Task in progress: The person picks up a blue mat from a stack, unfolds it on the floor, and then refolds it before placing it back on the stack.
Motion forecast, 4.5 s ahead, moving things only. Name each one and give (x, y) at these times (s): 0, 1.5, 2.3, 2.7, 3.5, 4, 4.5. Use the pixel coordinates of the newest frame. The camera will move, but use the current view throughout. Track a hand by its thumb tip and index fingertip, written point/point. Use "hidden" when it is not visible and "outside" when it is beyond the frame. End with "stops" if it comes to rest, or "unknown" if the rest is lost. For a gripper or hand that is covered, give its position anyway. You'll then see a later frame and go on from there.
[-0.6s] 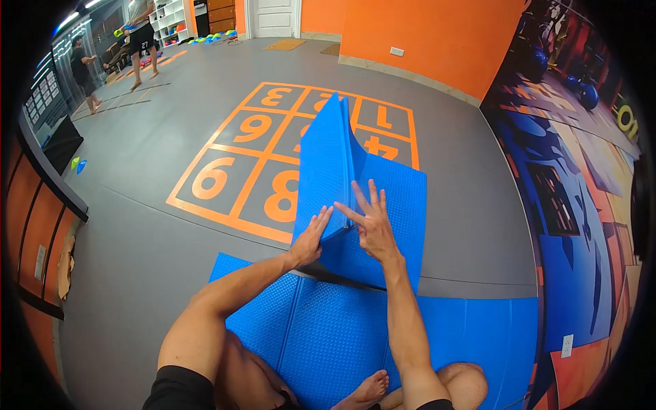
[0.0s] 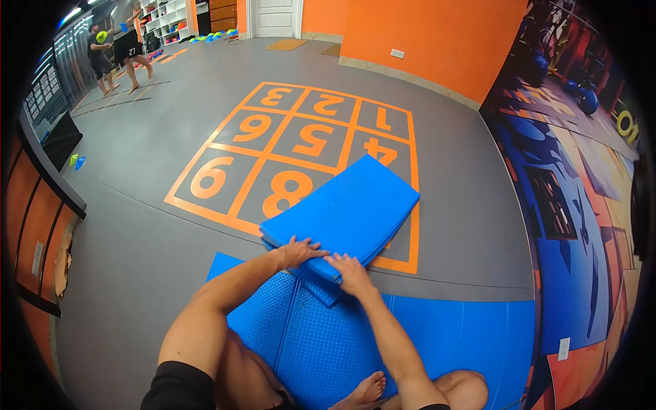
blue folding foam mat: (342, 218) (317, 248) (323, 179) hidden hidden hidden hidden
left hand: (302, 261)/(329, 253) (249, 255)/(233, 252) (173, 231)/(165, 244) unknown
right hand: (340, 277)/(326, 257) (385, 269)/(403, 266) (467, 170)/(487, 178) unknown

